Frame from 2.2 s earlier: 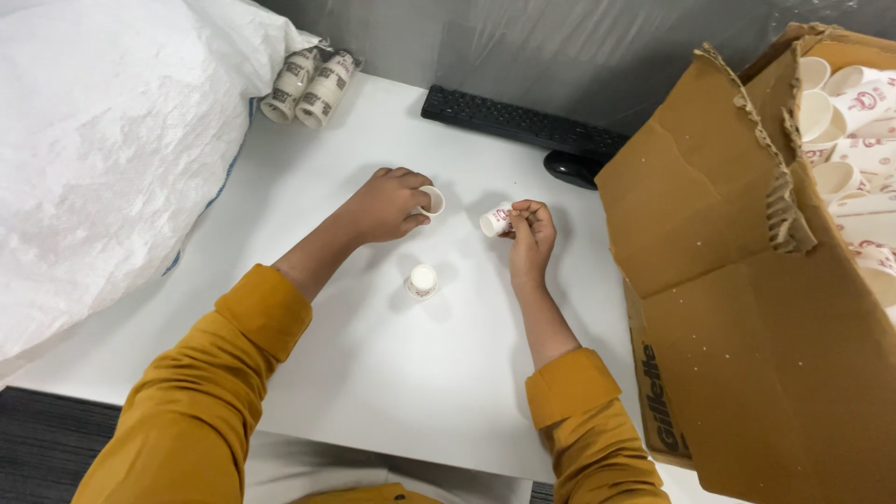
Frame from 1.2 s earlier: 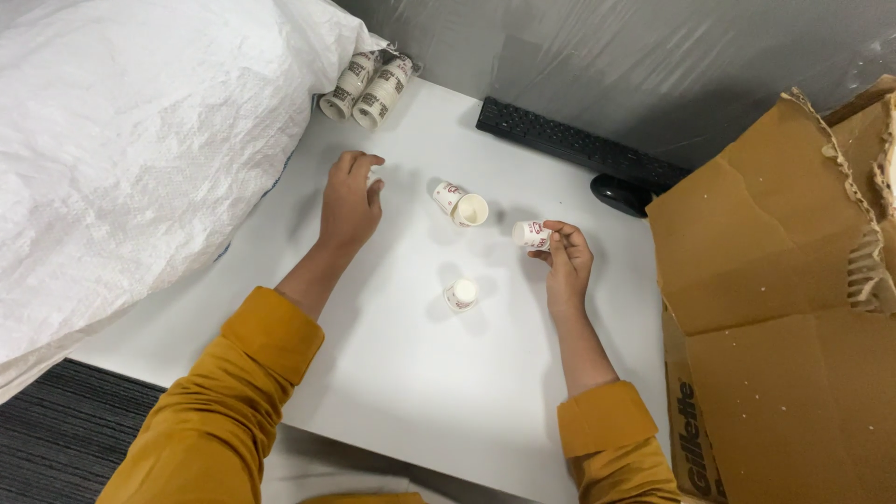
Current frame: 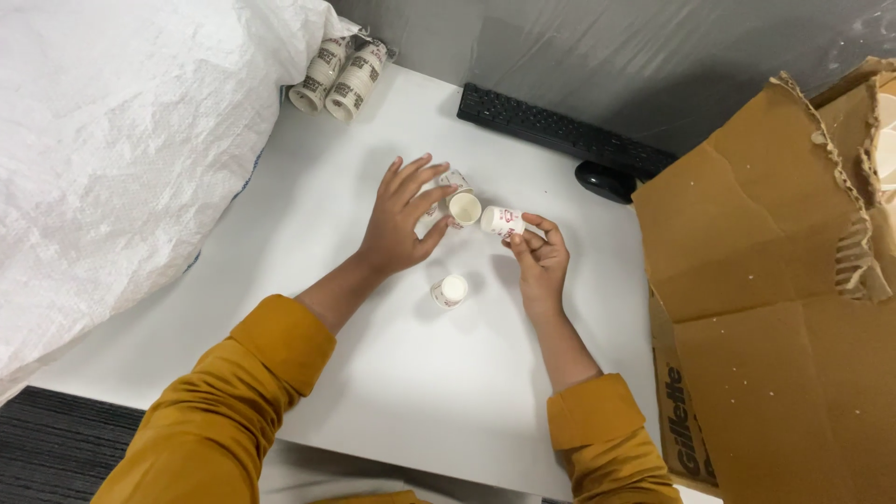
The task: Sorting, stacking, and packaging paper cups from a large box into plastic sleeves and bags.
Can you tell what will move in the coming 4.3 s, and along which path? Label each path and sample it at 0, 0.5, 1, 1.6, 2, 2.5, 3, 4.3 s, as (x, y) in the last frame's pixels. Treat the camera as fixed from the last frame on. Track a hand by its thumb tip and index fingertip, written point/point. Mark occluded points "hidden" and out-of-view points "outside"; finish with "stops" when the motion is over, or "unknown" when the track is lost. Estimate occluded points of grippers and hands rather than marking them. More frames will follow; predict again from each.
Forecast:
white paper cup with red print: (503, 221) (506, 227) (522, 232) (522, 232) (518, 249) (517, 262) (490, 284) (479, 294)
white paper cup with red print: (433, 209) (451, 213) (431, 208) stops
left hand: (450, 220)/(453, 189) (452, 234)/(450, 207) (405, 202)/(408, 154) (430, 203)/(420, 164) (454, 337)/(476, 274) (453, 324)/(475, 271) (466, 317)/(479, 273) (467, 301)/(478, 271)
right hand: (515, 234)/(523, 219) (525, 237)/(530, 231) (510, 247)/(529, 217) (504, 246)/(524, 226) (503, 256)/(513, 233) (512, 266)/(521, 233) (479, 300)/(515, 265) (491, 301)/(503, 283)

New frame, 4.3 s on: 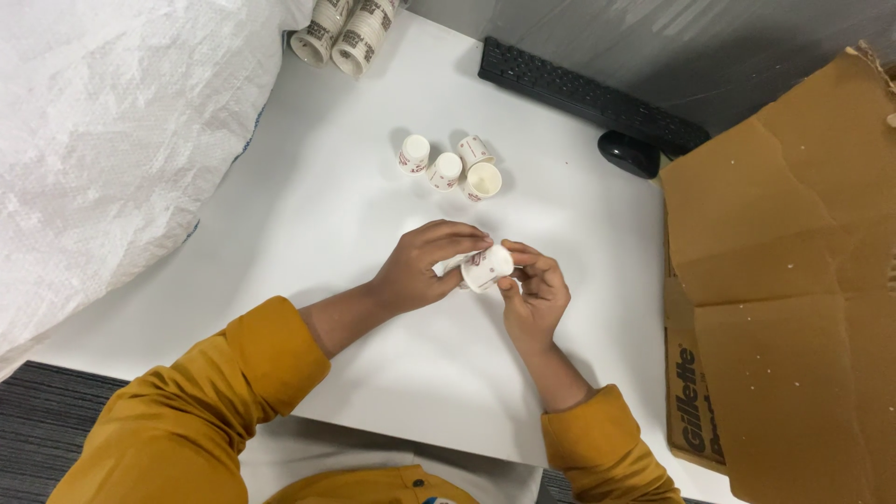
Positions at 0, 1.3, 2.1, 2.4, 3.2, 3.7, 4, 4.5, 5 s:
white paper cup with red print: (487, 267) (490, 260) (474, 272) (474, 273) (468, 275) stops
white paper cup with red print: (445, 171) (445, 171) (445, 171) (445, 171) (445, 171) (445, 171) (446, 183) (480, 220) (495, 247)
left hand: (475, 274)/(490, 244) (475, 257)/(492, 234) (460, 274)/(476, 260) (463, 277)/(480, 261) (472, 280)/(471, 247) (449, 231)/(464, 183) (439, 224)/(451, 200) (456, 234)/(452, 233) (470, 265)/(482, 242)
right hand: (500, 276)/(514, 257) (502, 268)/(509, 245) (479, 282)/(486, 264) (482, 281)/(483, 263) (478, 275)/(485, 254) (508, 252)/(504, 235) (512, 248)/(504, 236) (503, 258)/(521, 222) (494, 270)/(512, 238)

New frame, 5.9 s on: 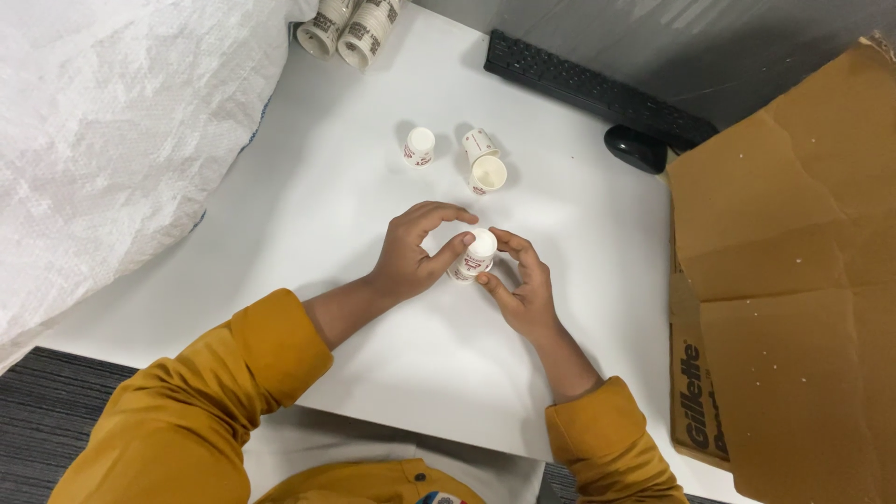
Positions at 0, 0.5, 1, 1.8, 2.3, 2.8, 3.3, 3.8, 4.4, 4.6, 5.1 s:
white paper cup with red print: (479, 251) (477, 259) (473, 264) (474, 266) (470, 268) (470, 268) (470, 268) hidden hidden hidden hidden
white paper cup with red print: (419, 146) (419, 146) (419, 146) (419, 146) (419, 146) (422, 165) (471, 239) (488, 247) (490, 250) stops
left hand: (467, 234)/(468, 214) (474, 245)/(474, 243) (472, 253)/(475, 250) (469, 262)/(458, 252) (416, 174)/(413, 136) (423, 180)/(414, 163) (451, 245)/(460, 227) (479, 259)/(471, 233) (474, 249)/(492, 229) (473, 244)/(490, 223) (477, 249)/(497, 232)
right hand: (474, 276)/(493, 232) (468, 280)/(480, 244) (462, 287)/(474, 251) (482, 265)/(477, 248) (543, 248)/(519, 220) (531, 255)/(514, 229) (483, 276)/(494, 255) (479, 280)/(514, 246) (485, 270)/(504, 236) (499, 264)/(508, 235) (495, 269)/(514, 228)

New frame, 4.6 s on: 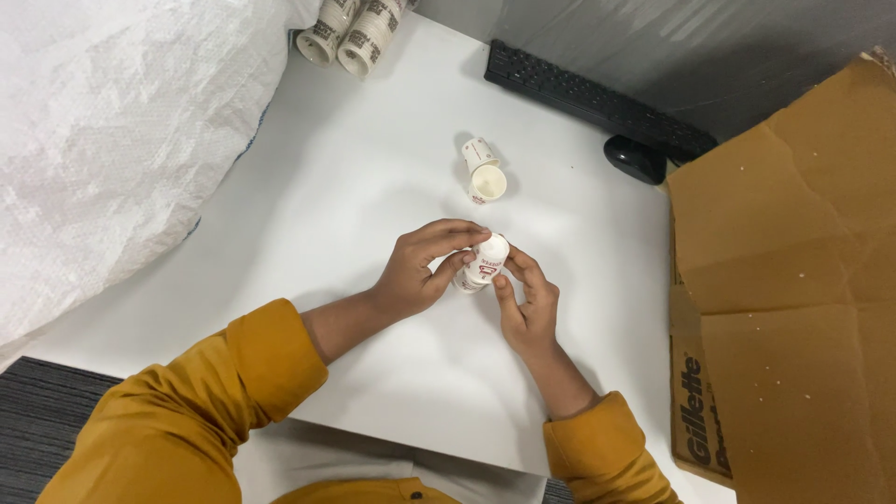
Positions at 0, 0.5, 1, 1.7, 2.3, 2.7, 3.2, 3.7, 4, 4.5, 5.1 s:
white paper cup with red print: (487, 259) (491, 264) (487, 268) (488, 270) (481, 275) (483, 275) (478, 284) stops
white paper cup with red print: (487, 185) (487, 185) (487, 185) (487, 185) (487, 185) (487, 185) (492, 189) (488, 241) (499, 252) (523, 244) (513, 259)
white paper cup with red HOT print: hidden hidden hidden hidden hidden hidden hidden hidden (484, 246) (438, 184) (454, 68)
left hand: (471, 254)/(488, 234) (474, 259)/(495, 243) (473, 298)/(495, 233) (477, 276)/(490, 265) (476, 276)/(475, 273) (478, 281)/(481, 267) (464, 245)/(480, 214) (466, 249)/(461, 241) (469, 259)/(469, 257) (415, 196)/(420, 184) (454, 225)/(455, 200)
right hand: (496, 274)/(505, 245) (492, 279)/(512, 239) (489, 281)/(494, 247) (492, 283)/(499, 248) (492, 288)/(483, 258) (490, 276)/(492, 248) (540, 270)/(514, 232) (503, 263)/(514, 231) (499, 267)/(508, 242) (524, 258)/(536, 233) (519, 274)/(530, 248)

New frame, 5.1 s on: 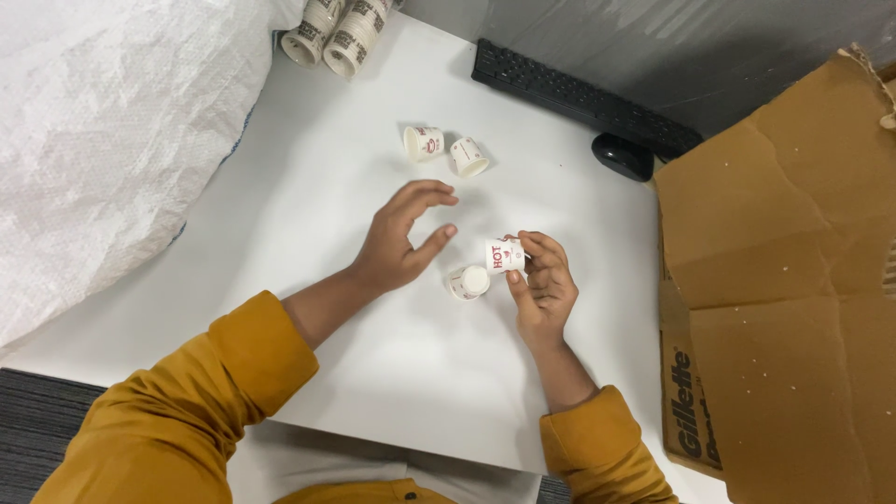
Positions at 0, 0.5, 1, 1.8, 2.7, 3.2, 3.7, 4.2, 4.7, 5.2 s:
white paper cup with red print: (505, 255) (490, 262) (494, 268) (484, 271) (478, 276) (473, 278) (473, 275) (467, 280) stops
white paper cup with red print: (469, 157) (469, 157) (469, 157) (469, 157) (469, 157) (469, 157) (469, 157) (469, 157) (498, 220) (500, 263)
left hand: (447, 222)/(447, 198) (482, 291)/(482, 249) (478, 282)/(489, 246) (470, 269)/(492, 246) (460, 276)/(480, 261) (465, 278)/(469, 274) (470, 279)/(472, 256) (477, 225)/(473, 172) (467, 235)/(479, 214) (490, 286)/(473, 254)
right hand: (512, 270)/(522, 243) (503, 278)/(514, 255) (486, 284)/(509, 246) (498, 274)/(505, 249) (490, 277)/(490, 259) (483, 285)/(481, 269) (489, 269)/(488, 251) (515, 247)/(497, 238) (508, 267)/(528, 221) (505, 277)/(517, 252)

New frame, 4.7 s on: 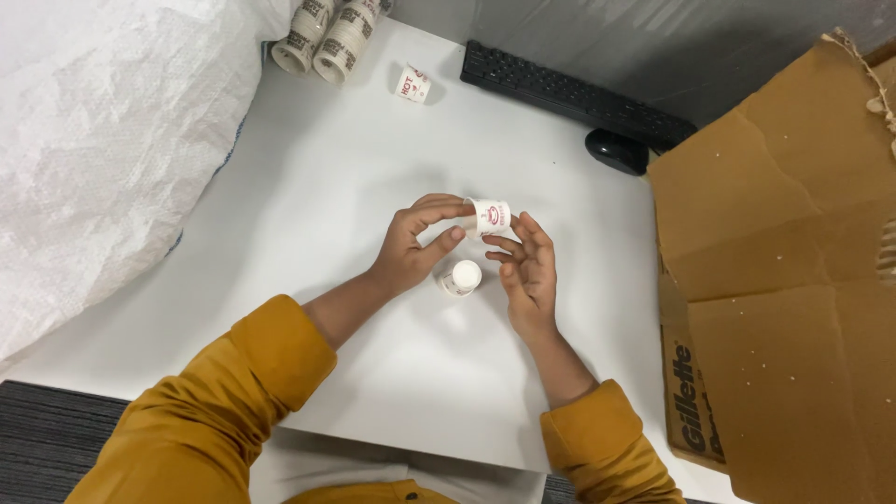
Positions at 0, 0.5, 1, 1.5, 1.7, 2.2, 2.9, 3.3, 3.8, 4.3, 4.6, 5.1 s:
white paper cup with red HOT print: (413, 84) (413, 84) (413, 84) (413, 84) (413, 84) (413, 84) (413, 84) (413, 84) (421, 77) (450, 195) (457, 222) (460, 251)
white paper cup with red print: (491, 216) (494, 258) (482, 270) (469, 279) (468, 279) (467, 281) (462, 281) (460, 276) (460, 276) (460, 276) (460, 276) hidden
left hand: (462, 232)/(474, 210) (486, 282)/(468, 250) (473, 266)/(471, 251) (468, 266)/(460, 262) (465, 266)/(459, 265) (464, 269)/(458, 270) (466, 283)/(455, 276) (459, 237)/(449, 229) (436, 122)/(424, 79) (426, 211)/(427, 176) (438, 232)/(443, 201) (464, 272)/(474, 236)
right hand: (504, 262)/(523, 216) (502, 273)/(513, 247) (501, 273)/(490, 260) (488, 279)/(482, 281) (485, 280)/(479, 281) (484, 283)/(479, 280) (476, 280)/(474, 273) (527, 253)/(512, 240) (518, 234)/(505, 228) (477, 271)/(479, 236) (465, 285)/(473, 233) (484, 276)/(500, 244)

